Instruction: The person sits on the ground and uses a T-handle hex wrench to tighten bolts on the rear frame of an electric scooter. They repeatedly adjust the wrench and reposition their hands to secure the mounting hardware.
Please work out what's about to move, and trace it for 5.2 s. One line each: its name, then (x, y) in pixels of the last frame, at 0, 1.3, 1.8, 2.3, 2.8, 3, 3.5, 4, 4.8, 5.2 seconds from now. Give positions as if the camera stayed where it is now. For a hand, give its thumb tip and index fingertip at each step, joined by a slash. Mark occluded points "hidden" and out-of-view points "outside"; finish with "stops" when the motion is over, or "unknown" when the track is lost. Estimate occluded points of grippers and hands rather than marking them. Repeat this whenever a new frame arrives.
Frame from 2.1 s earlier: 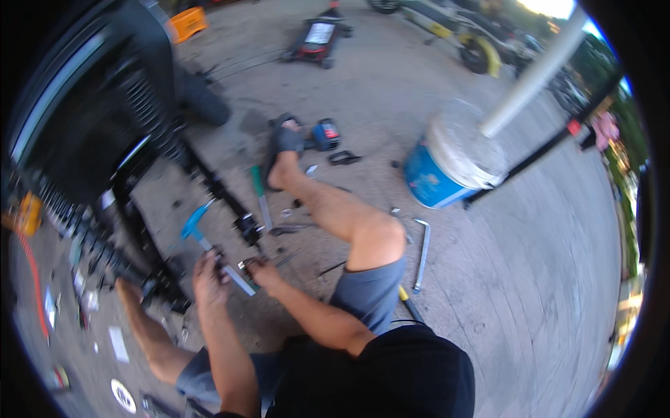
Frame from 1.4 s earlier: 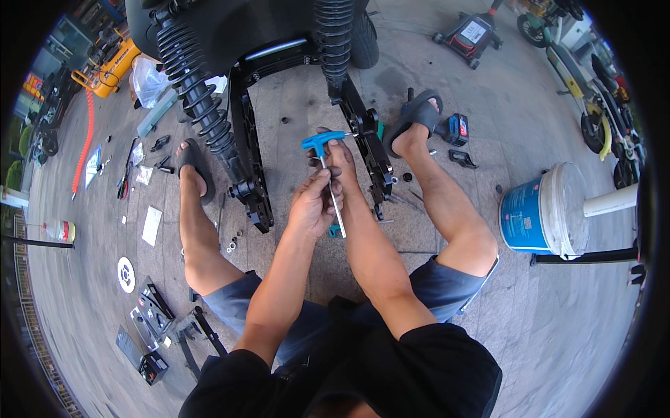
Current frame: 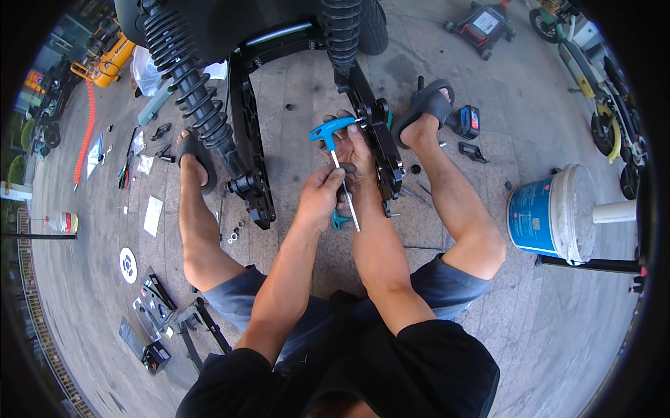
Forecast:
blue T-handle hex wrench: (332, 149) (322, 143) (328, 123) (317, 119) (312, 125) (323, 135) (311, 110) (322, 146) (314, 131) (324, 140)
left hand: (341, 172)/(350, 172) (317, 146)/(333, 160) (314, 91)/(317, 118) (310, 79)/(292, 65) (311, 128)/(309, 126) (334, 163)/(326, 146) (305, 74)/(302, 76) (325, 167)/(339, 174) (311, 130)/(331, 136) (325, 152)/(341, 153)
right hand: (353, 126)/(339, 111) (346, 152)/(338, 150) (348, 186)/(340, 191) (352, 187)/(345, 192) (355, 189)/(350, 192) (351, 192)/(345, 195) (351, 191)/(346, 194) (352, 192)/(348, 193) (354, 189)/(349, 191) (340, 135)/(326, 122)

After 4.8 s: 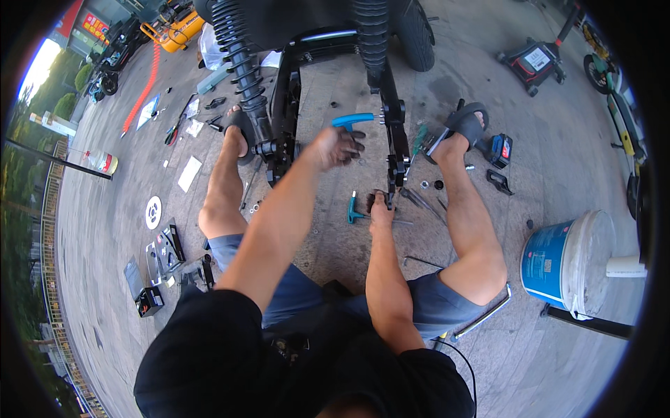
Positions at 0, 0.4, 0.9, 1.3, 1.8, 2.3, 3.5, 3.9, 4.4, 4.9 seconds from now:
blue T-handle hex wrench: (348, 126) (350, 132) (348, 117) (350, 140) (344, 103) (342, 114) (346, 132) (351, 134) (355, 137) (365, 137)
left hand: (345, 124)/(362, 134) (345, 138)/(360, 144) (347, 81)/(354, 95) (331, 139)/(351, 144) (334, 66)/(340, 72) (339, 83)/(340, 82) (349, 169)/(353, 173) (357, 171)/(363, 174) (363, 173)/(367, 179) (368, 176)/(371, 182)
right hand: (377, 192)/(373, 193) (367, 132)/(358, 119) (364, 121)/(355, 113) (378, 146)/(365, 139) (369, 174)/(360, 173) (366, 184)/(364, 184) (362, 109)/(357, 98) (366, 111)/(360, 100) (371, 115)/(363, 106) (383, 116)/(372, 104)

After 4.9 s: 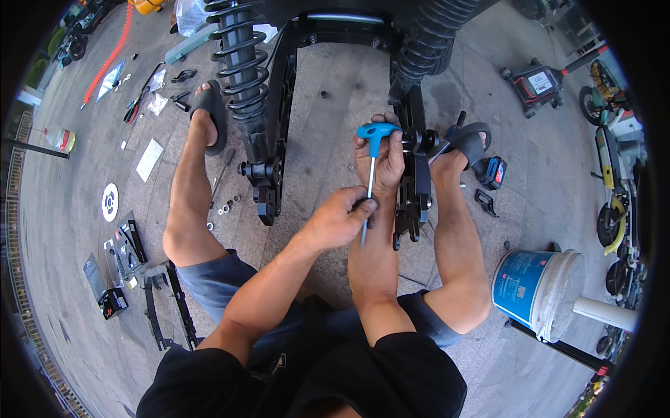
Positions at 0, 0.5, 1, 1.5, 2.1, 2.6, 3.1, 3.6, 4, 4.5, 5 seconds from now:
blue T-handle hex wrench: (374, 156) (360, 142) (368, 161) (374, 156) (377, 143) (376, 154) (381, 151) (372, 142) (387, 128) (346, 149) (368, 125)
left hand: (373, 204)/(374, 209) (351, 167)/(353, 159) (359, 181)/(362, 173) (353, 165)/(357, 156) (363, 157)/(363, 146) (363, 194)/(360, 193) (372, 188)/(370, 185) (382, 174)/(381, 188) (379, 122)/(378, 110) (344, 119)/(346, 120) (362, 109)/(367, 92)
right hand: (399, 134)/(387, 116) (390, 138)/(389, 117) (397, 148)/(396, 128) (386, 154)/(378, 135) (386, 142)/(384, 130) (389, 132)/(384, 137) (393, 131)/(389, 136) (359, 235)/(393, 210) (391, 169)/(397, 159) (487, 217)/(484, 209) (440, 169)/(441, 154)

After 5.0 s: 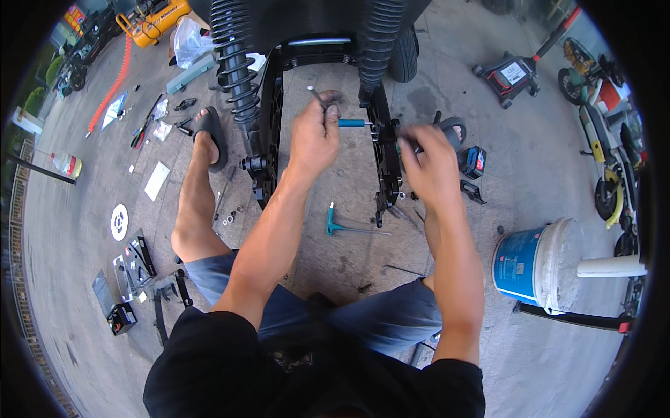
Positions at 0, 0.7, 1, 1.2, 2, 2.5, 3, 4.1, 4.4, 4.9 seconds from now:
blue T-handle hex wrench: (340, 122) (346, 124) (355, 123) (357, 125) (363, 121) (336, 128) (339, 146) (335, 115) (336, 138) (335, 114)
left hand: (333, 110)/(337, 97) (342, 125)/(345, 114) (347, 128)/(349, 117) (347, 130)/(351, 118) (356, 111)/(356, 98) (342, 112)/(346, 109) (347, 168)/(345, 177) (340, 90)/(335, 91) (338, 150)/(348, 152) (336, 78)/(339, 99)
right hand: (404, 149)/(403, 136) (367, 129)/(363, 120) (366, 129)/(365, 119) (367, 129)/(366, 119) (379, 115)/(377, 108) (415, 150)/(414, 140) (427, 158)/(425, 149) (367, 132)/(365, 130) stops

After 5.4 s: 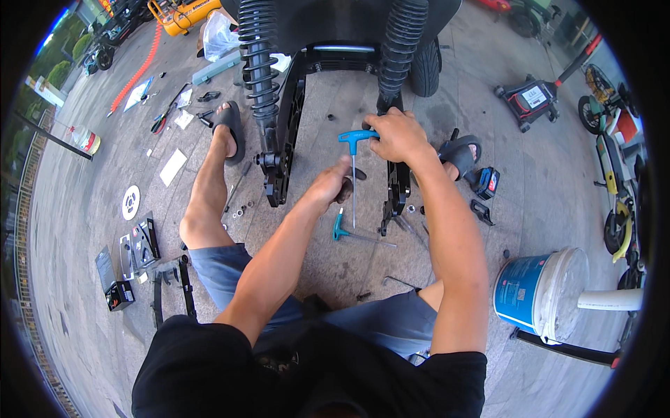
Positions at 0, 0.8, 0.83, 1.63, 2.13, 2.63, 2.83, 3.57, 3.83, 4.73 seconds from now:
blue T-handle hex wrench: (353, 155) (348, 154) (347, 154) (342, 149) (304, 149) (289, 217) (292, 225) (303, 260) stops
left hand: (348, 155)/(363, 177) (339, 142)/(369, 165) (338, 148)/(370, 168) (342, 138)/(366, 161) (354, 151)/(362, 161) (311, 220)/(317, 226) (307, 230)/(312, 237) (383, 145)/(386, 139) (387, 133)/(387, 137) (384, 125)/(387, 135)
right hand: (376, 144)/(372, 131) (375, 141)/(373, 130) (375, 142)/(374, 132) (380, 144)/(381, 134) (392, 140)/(397, 127) (396, 139)/(400, 129) (396, 139)/(397, 129) (405, 152)/(407, 134) (422, 172)/(426, 161) (418, 190)/(421, 178)

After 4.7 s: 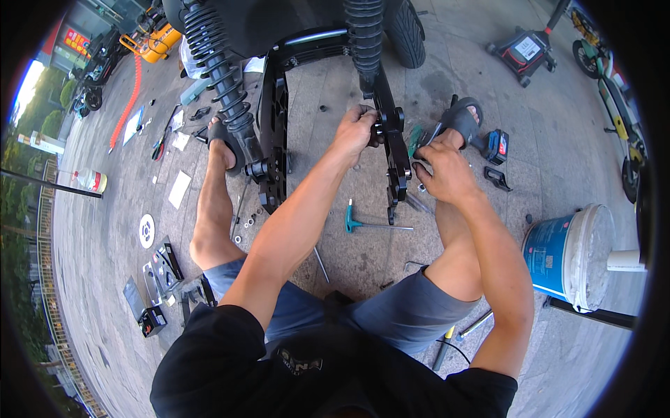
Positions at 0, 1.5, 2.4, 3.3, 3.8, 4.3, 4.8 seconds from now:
left hand: (373, 107)/(379, 117) (378, 107)/(383, 122) (379, 110)/(382, 122) (384, 118)/(381, 124) (387, 119)/(387, 125) (383, 121)/(385, 128) (383, 125)/(384, 137)
right hand: (421, 168)/(423, 155) (426, 181)/(421, 166) (426, 181)/(423, 166) (428, 180)/(424, 170) (433, 173)/(427, 160) (411, 102)/(409, 119) (399, 104)/(408, 114)

